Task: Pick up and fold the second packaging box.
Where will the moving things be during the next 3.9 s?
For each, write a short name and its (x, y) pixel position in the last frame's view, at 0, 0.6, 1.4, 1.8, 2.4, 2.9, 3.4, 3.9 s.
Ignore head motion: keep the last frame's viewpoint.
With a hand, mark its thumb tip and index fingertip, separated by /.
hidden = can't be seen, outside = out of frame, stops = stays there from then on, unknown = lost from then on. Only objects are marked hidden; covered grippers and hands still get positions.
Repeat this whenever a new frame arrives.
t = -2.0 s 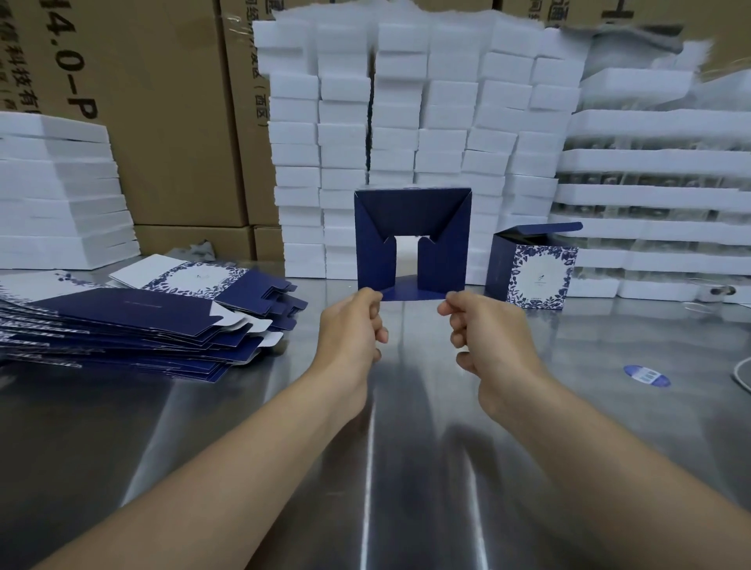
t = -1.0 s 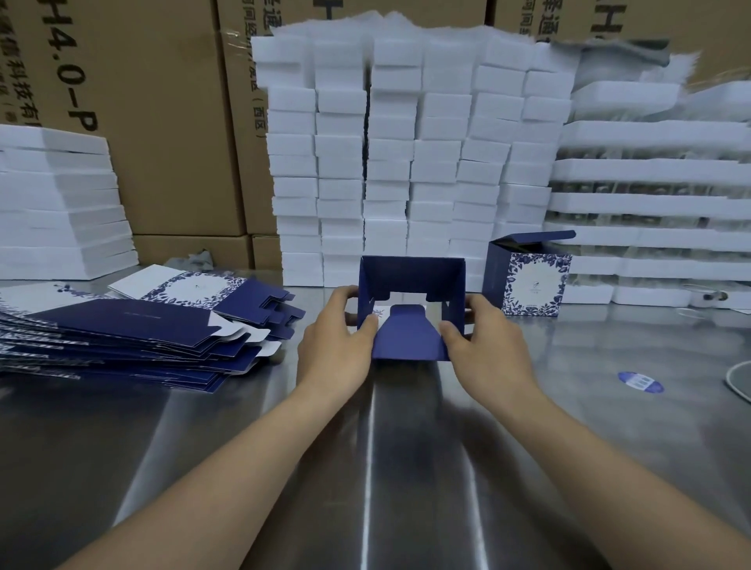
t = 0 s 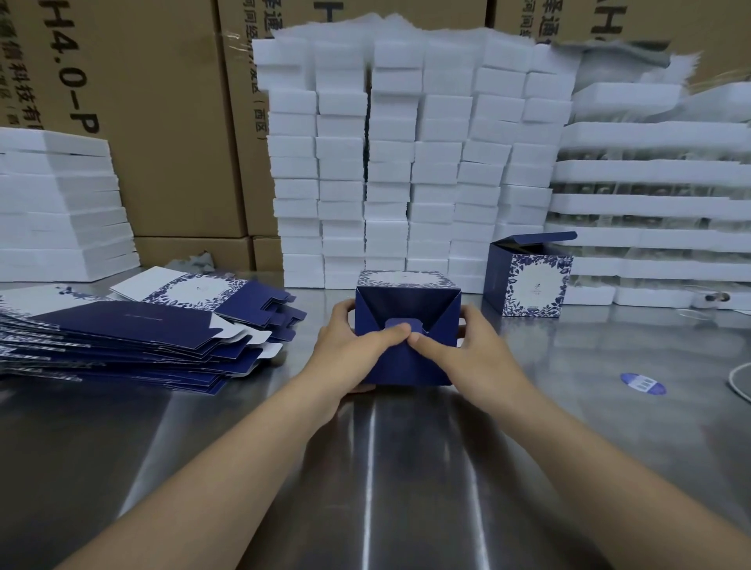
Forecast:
navy floral packaging box: (407, 327) (404, 330) (400, 329) (403, 329) (409, 315) (401, 301) (394, 314) (395, 313)
left hand: (409, 321)/(368, 302) (383, 327)/(375, 299) (396, 336)/(377, 303) (400, 338)/(377, 301) (405, 306)/(388, 271) (373, 256)/(346, 247) (308, 266)/(321, 299) (315, 289)/(318, 298)
right hand: (410, 332)/(436, 310) (423, 331)/(437, 294) (415, 348)/(430, 298) (415, 347)/(439, 294) (466, 271)/(434, 290) (451, 327)/(446, 274) (480, 281)/(460, 300) (485, 287)/(498, 279)

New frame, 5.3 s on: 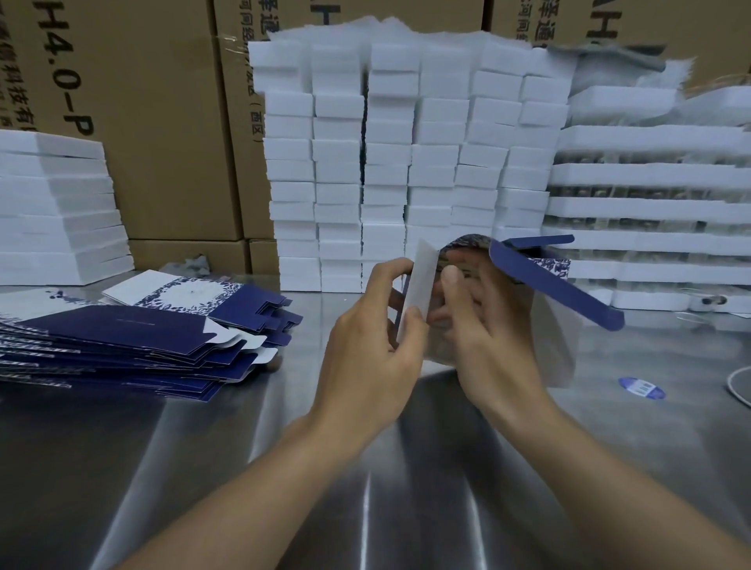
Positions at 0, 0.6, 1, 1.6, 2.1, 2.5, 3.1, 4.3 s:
navy floral packaging box: (469, 300) (425, 326) (402, 305) (416, 270) (415, 257) (404, 251) (422, 257) (397, 255)
left hand: (417, 305)/(423, 272) (408, 295)/(390, 256) (343, 290)/(351, 280) (364, 302)/(364, 300) (409, 309)/(406, 341) (393, 315)/(399, 332) (393, 306)/(392, 338) (363, 303)/(358, 325)
right hand: (450, 265)/(438, 261) (418, 315)/(409, 328) (396, 326)/(391, 307) (402, 315)/(381, 348) (417, 314)/(406, 342) (418, 309)/(411, 332) (410, 314)/(408, 337) (402, 314)/(393, 344)

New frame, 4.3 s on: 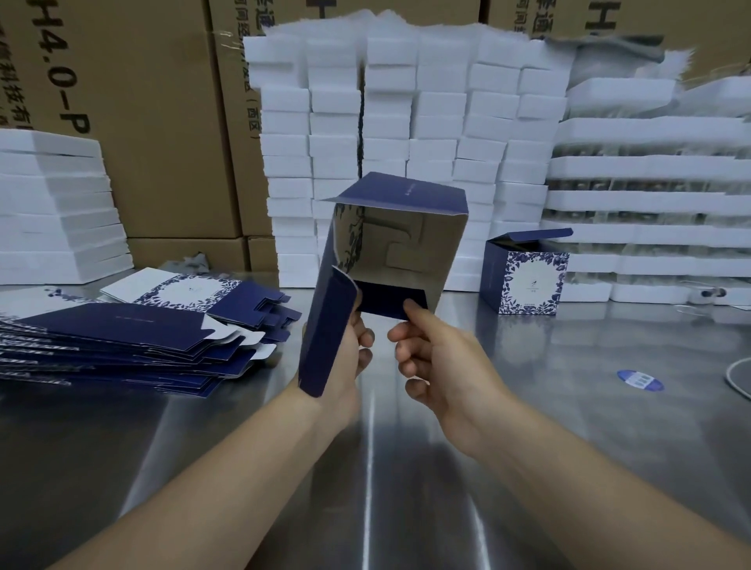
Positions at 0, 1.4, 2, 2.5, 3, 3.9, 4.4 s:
navy floral packaging box: (393, 249) (395, 301) (397, 296) (432, 299) (460, 262) (427, 261) (435, 256)
left hand: (360, 298)/(355, 320) (348, 259)/(364, 300) (363, 242)/(355, 255) (439, 309)/(395, 218) (414, 285)/(305, 227) (387, 304)/(392, 348) (387, 307)/(427, 339)
right hand: (399, 308)/(390, 338) (424, 271)/(429, 285) (398, 292)/(436, 264) (451, 326)/(451, 334) (443, 306)/(433, 320) (387, 323)/(398, 346) (424, 319)/(426, 336)

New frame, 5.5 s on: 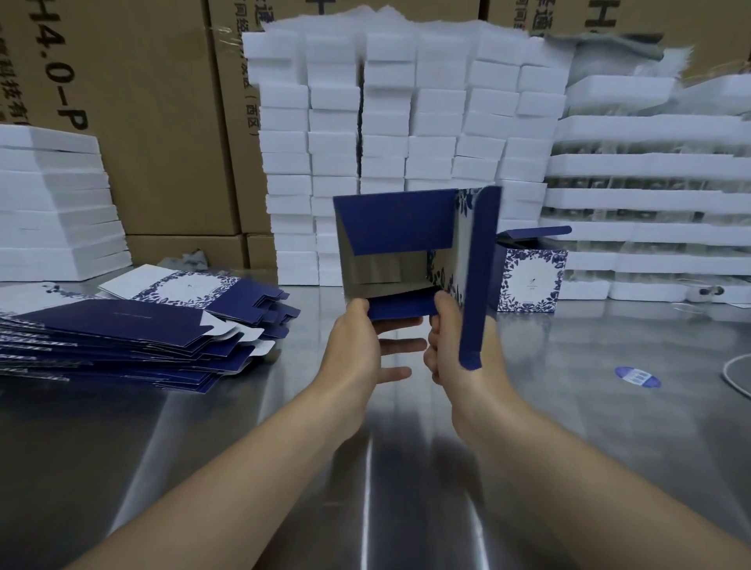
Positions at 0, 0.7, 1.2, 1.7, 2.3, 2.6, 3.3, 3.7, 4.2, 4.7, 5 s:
navy floral packaging box: (405, 253) (393, 249) (395, 236) (395, 321) (391, 336) (389, 337) (394, 334) (393, 332) (392, 331) (394, 323) (399, 300)
left hand: (358, 301)/(398, 302) (355, 295)/(389, 307) (363, 246)/(363, 250) (358, 237)/(372, 241) (367, 274)/(363, 256) (395, 295)/(401, 290) (394, 299)/(392, 293) (383, 303)/(381, 290) (369, 303)/(370, 291) (367, 289)/(361, 261) (359, 284)/(355, 240)
right hand: (426, 316)/(415, 333) (394, 333)/(393, 322) (416, 283)/(439, 232) (438, 265)/(431, 284) (425, 288)/(411, 287) (400, 305)/(396, 291) (410, 302)/(409, 295) (417, 303)/(416, 294) (424, 307)/(423, 303) (436, 287)/(439, 277) (440, 301)/(447, 253)

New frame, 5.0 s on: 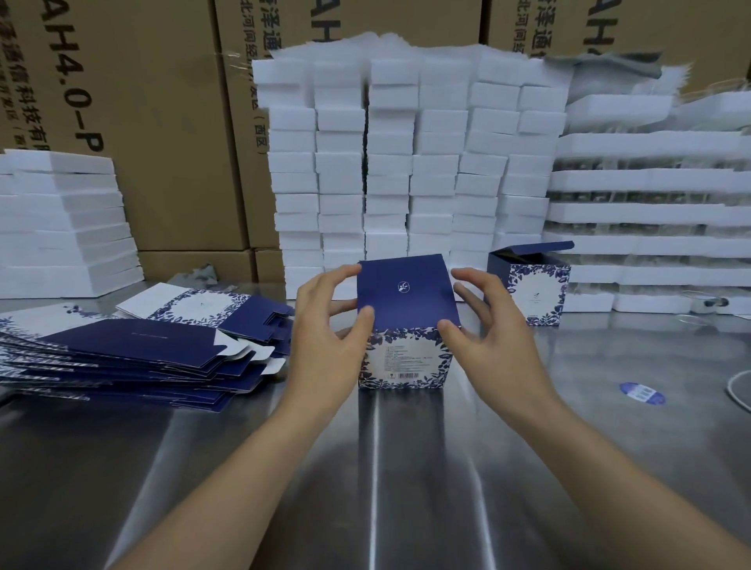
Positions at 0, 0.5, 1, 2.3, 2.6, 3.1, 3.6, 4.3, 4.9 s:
navy floral packaging box: (406, 322) (409, 326) (402, 336) (403, 334) (402, 337) (384, 333) (417, 316) (476, 263) (540, 219)
left hand: (367, 307)/(363, 266) (387, 332)/(379, 274) (386, 329)/(388, 310) (386, 326)/(392, 321) (386, 323)/(381, 307) (351, 306)/(351, 265) (404, 305)/(394, 292) (408, 338)/(404, 290) (407, 355)/(409, 302)
right hand: (446, 322)/(452, 276) (429, 343)/(442, 274) (424, 338)/(424, 304) (428, 336)/(430, 336) (427, 335)/(433, 316) (406, 366)/(401, 297) (396, 367)/(417, 270) (453, 290)/(511, 229) (512, 223)/(567, 187)

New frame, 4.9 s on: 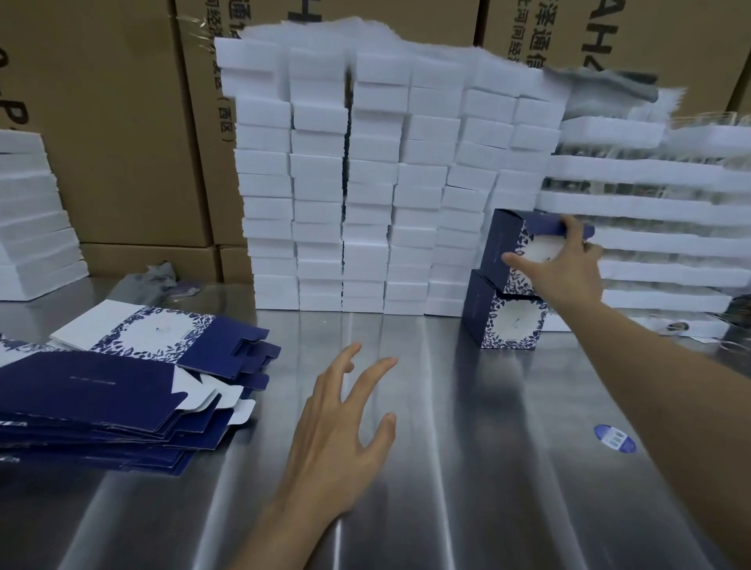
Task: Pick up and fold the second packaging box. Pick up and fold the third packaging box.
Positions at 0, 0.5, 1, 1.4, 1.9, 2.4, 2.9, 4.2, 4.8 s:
navy floral packaging box: (111, 365) (111, 365) (111, 365) (111, 365) (111, 365) (111, 365) (88, 367) (382, 347) (428, 338)
left hand: (391, 413)/(395, 358) (385, 412)/(389, 353) (383, 412)/(388, 350) (382, 411)/(386, 350) (383, 412)/(389, 364) (182, 369)/(153, 329) (185, 388)/(107, 351) (299, 356)/(267, 298) (363, 336)/(384, 306)
right hand: (501, 254)/(560, 219) (494, 257)/(548, 219) (489, 254)/(545, 219) (488, 254)/(541, 220) (498, 265)/(568, 232) (451, 426)/(458, 410) (457, 415)/(464, 410) (471, 355)/(451, 353) (503, 330)/(452, 323)

